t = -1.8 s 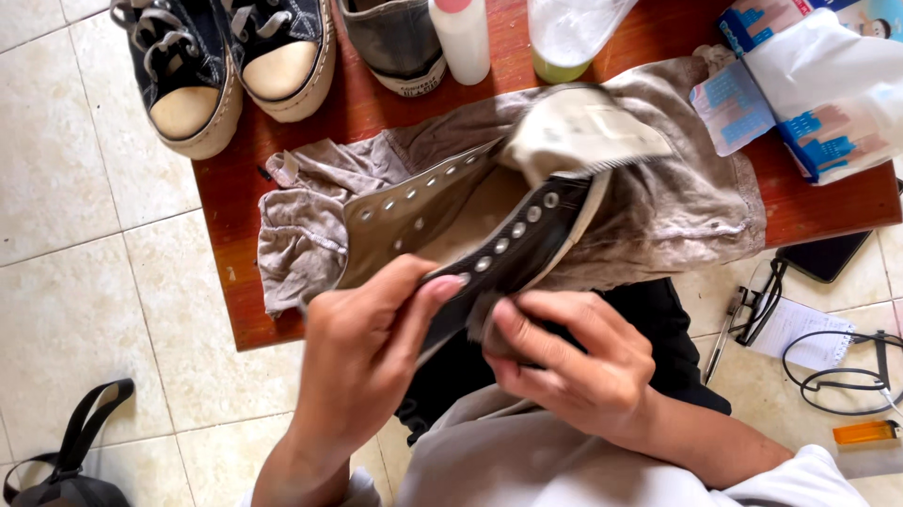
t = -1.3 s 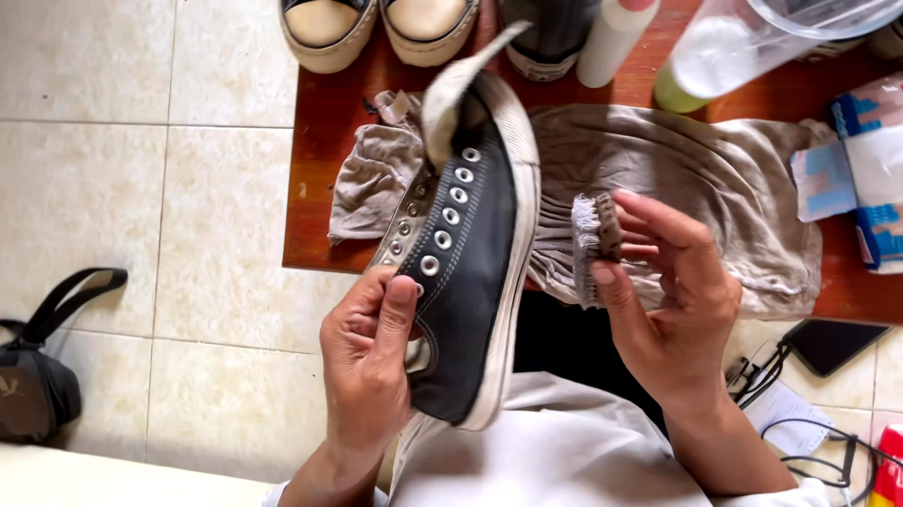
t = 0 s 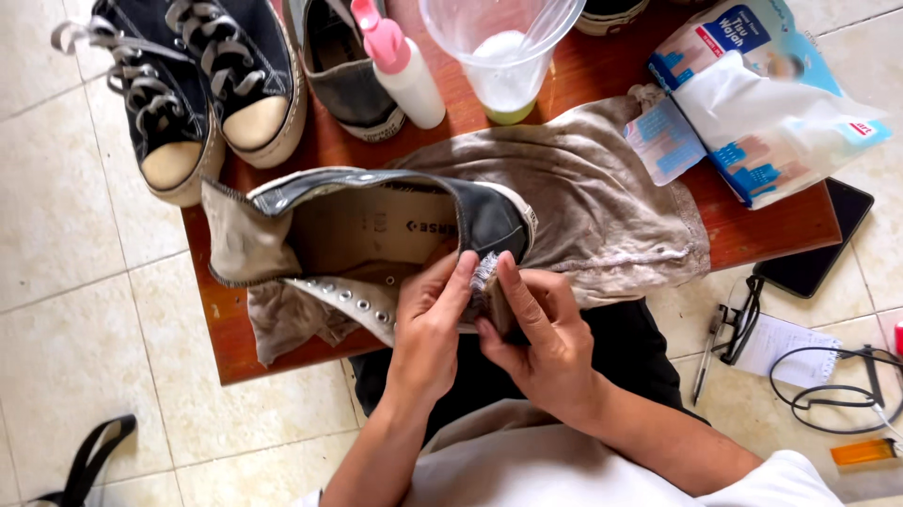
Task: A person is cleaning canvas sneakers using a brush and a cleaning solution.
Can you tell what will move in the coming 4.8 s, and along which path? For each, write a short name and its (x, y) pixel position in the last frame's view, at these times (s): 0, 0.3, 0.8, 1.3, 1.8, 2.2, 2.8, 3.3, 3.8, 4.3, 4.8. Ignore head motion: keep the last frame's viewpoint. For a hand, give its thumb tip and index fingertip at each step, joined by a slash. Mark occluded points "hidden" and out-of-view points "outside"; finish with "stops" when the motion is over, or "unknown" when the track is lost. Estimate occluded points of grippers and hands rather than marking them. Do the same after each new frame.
unlaced dark canvas sneaker: (381, 246) (370, 249) (360, 254) (356, 251) (358, 250) (363, 270) (363, 298) (357, 303) (338, 285) (350, 290) (345, 290)
small scrub brush with white bristles: (492, 292) (485, 285) (521, 227) (514, 240) (483, 309) (509, 310) (504, 287) (489, 281) (517, 283) (358, 286) (352, 297)
left hand: (479, 257)/(475, 301) (472, 261)/(481, 284) (474, 270)/(498, 276) (467, 268)/(488, 286) (450, 263)/(488, 285) (427, 278)/(493, 279) (455, 316)/(490, 295) (451, 326)/(473, 285) (387, 312)/(436, 275) (406, 315)/(396, 336) (410, 327)/(386, 281)
right hand: (493, 310)/(523, 251) (490, 285)/(520, 232) (506, 264)/(530, 218) (502, 273)/(527, 227) (495, 306)/(512, 260) (506, 323)/(522, 284) (507, 307)/(504, 282) (497, 302)/(502, 280) (520, 290)/(527, 281) (385, 300)/(365, 280) (380, 318)/(356, 296)

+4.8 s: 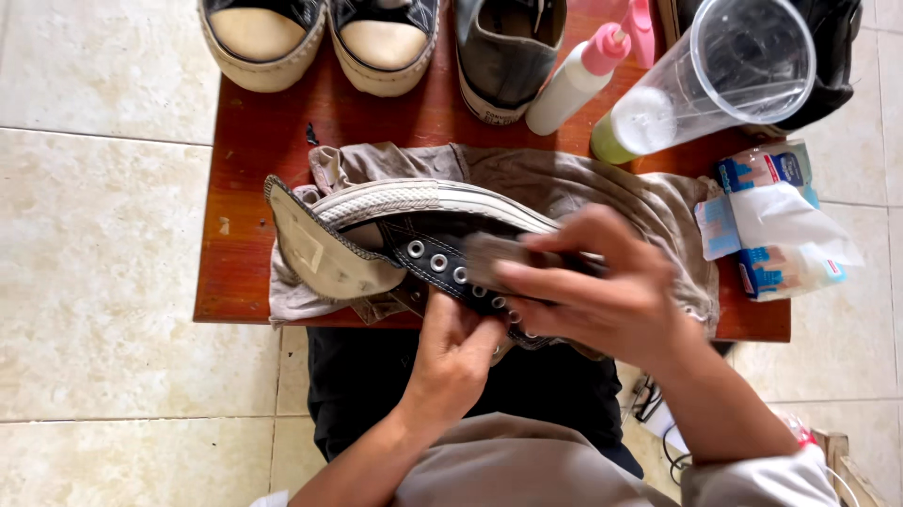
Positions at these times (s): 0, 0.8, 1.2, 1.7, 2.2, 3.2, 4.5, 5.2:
unlaced dark canvas sneaker: (437, 253) (437, 254) (431, 262) (428, 248) (457, 254) (459, 288) (452, 329) (554, 257)
small scrub brush with white bristles: (505, 263) (525, 245) (425, 222) (448, 260) (536, 315) (592, 322) (545, 253) (643, 258)
left hand: (505, 313)/(486, 259) (498, 308)/(497, 257) (500, 313)/(498, 276) (503, 318)/(504, 265) (510, 320)/(515, 279) (447, 342)/(441, 350) (522, 359)/(473, 275) (628, 313)/(693, 218)
right hand: (524, 294)/(522, 264) (532, 286)/(525, 253) (452, 256)/(444, 224) (476, 290)/(467, 258) (552, 339)/(538, 315) (594, 339)/(599, 303) (540, 263)/(541, 215) (642, 255)/(634, 212)

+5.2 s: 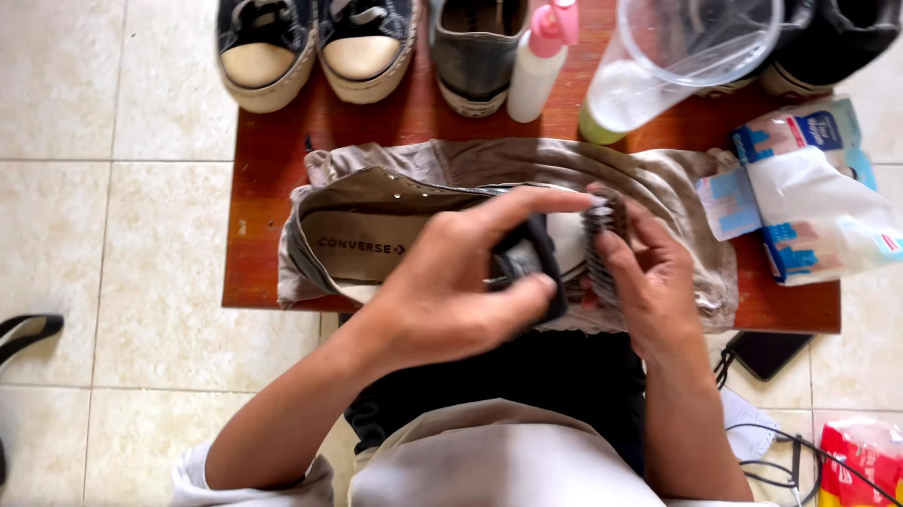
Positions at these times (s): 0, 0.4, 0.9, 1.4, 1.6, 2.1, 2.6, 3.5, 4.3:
unlaced dark canvas sneaker: (444, 242) (448, 235) (424, 234) (415, 233) (416, 230) (428, 219) (429, 219) (442, 217) (440, 222)
small scrub brush with white bristles: (604, 242) (580, 230) (492, 260) (497, 241) (500, 219) (449, 264) (517, 210) (558, 213) (547, 227)
left hand: (524, 293)/(580, 196) (471, 278)/(453, 197) (428, 238)/(474, 191) (393, 245)/(463, 182) (384, 241)/(461, 180) (389, 231)/(468, 175) (389, 229)/(466, 188) (347, 171)/(454, 170) (389, 160)/(430, 168)
right hand: (597, 238)/(597, 195) (570, 227)/(606, 175) (483, 257)/(502, 213) (475, 249)/(488, 214) (476, 237)/(485, 201) (452, 265)/(459, 224) (485, 231)/(493, 208) (534, 216)/(534, 191) (539, 246)/(519, 228)

